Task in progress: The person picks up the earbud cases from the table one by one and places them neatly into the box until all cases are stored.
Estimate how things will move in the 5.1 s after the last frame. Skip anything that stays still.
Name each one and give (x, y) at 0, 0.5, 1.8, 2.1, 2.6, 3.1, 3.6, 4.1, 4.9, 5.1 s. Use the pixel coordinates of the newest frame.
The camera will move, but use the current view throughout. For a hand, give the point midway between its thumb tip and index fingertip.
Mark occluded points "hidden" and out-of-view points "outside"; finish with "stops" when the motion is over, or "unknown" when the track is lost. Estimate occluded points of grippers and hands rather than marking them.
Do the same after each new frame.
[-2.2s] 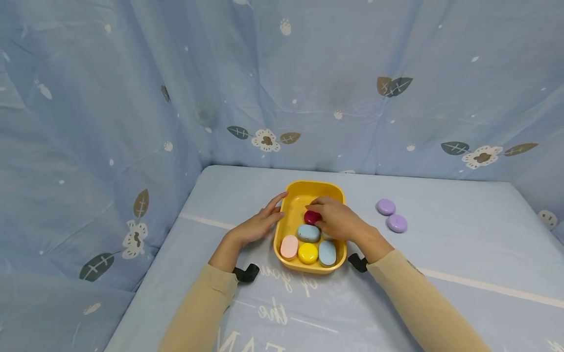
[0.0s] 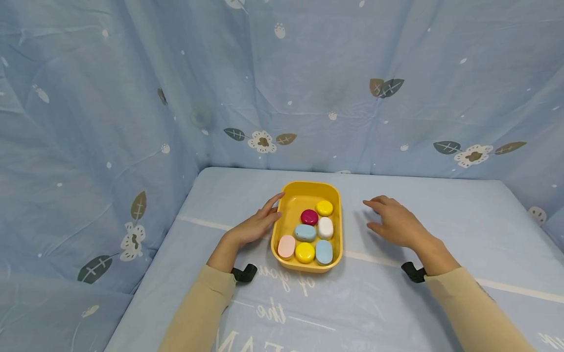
purple round earbud case: (392, 221) (392, 221) (391, 221) (388, 221) (380, 217) (368, 214) (357, 209) (343, 202) (319, 200) (315, 199)
right hand: (363, 214) (375, 215) (385, 221) (382, 222) (372, 219) (362, 215) (349, 211) (336, 205) (312, 203) (308, 202)

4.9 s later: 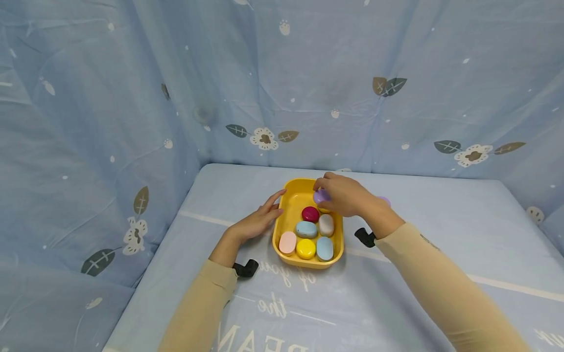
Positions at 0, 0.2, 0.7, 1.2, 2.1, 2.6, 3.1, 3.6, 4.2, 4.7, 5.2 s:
purple round earbud case: (322, 197) (317, 196) (306, 198) (296, 203) (290, 211) (291, 215) stops
right hand: (314, 200) (309, 199) (298, 200) (289, 204) (284, 215) (284, 218) (283, 219) (285, 215) (291, 204) (307, 197) (328, 190)

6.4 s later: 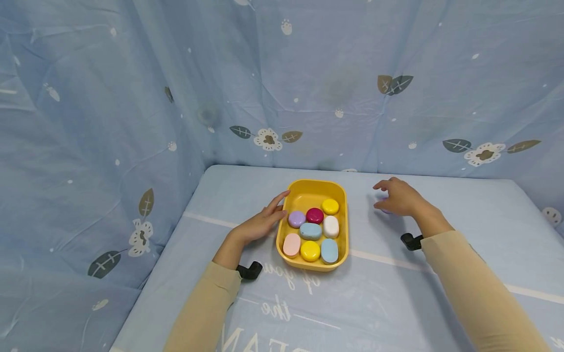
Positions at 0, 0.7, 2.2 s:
purple round earbud case: (387, 204) (386, 203) (323, 190)
right hand: (373, 198) (380, 204) (315, 192)

